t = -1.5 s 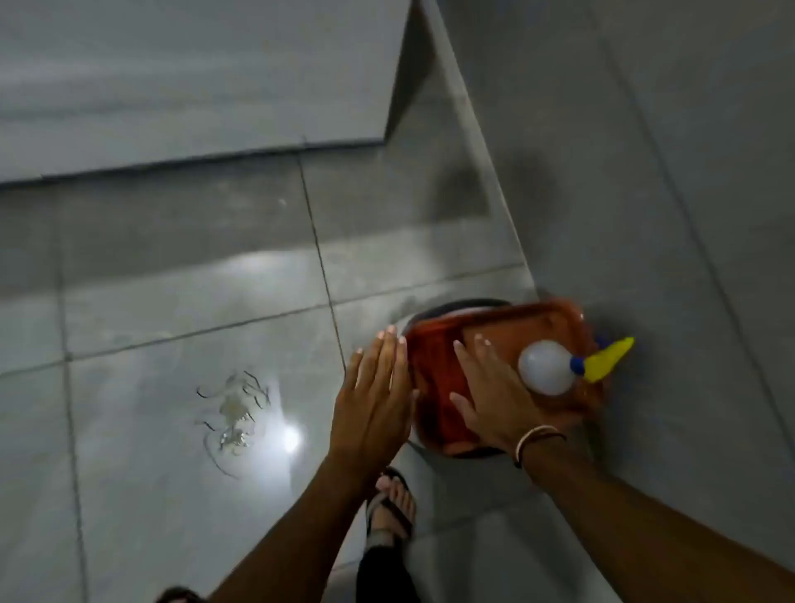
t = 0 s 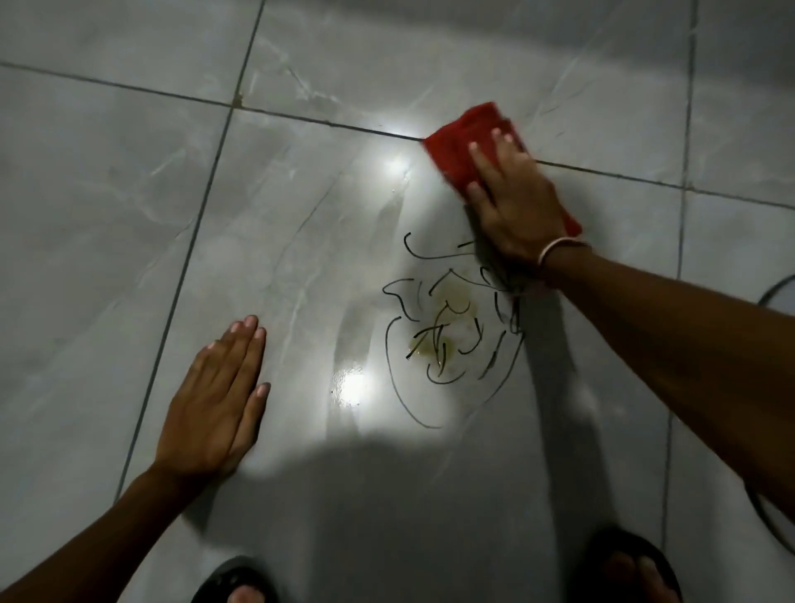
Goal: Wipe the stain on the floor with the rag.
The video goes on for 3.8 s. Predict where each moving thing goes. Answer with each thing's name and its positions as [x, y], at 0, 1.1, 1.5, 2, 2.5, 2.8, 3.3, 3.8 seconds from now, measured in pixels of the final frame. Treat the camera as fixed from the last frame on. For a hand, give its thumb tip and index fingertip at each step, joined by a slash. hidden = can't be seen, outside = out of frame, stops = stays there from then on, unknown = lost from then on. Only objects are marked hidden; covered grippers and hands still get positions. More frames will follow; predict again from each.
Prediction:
red rag: [494, 168] [410, 371] [402, 501] [530, 254] [517, 183] [428, 490] [490, 454] [413, 265]
right hand: [471, 183]/[479, 140] [417, 382]/[384, 365] [405, 516]/[362, 485] [505, 274]/[528, 225] [497, 185]/[512, 143] [444, 505]/[399, 487] [488, 481]/[468, 431] [402, 287]/[408, 239]

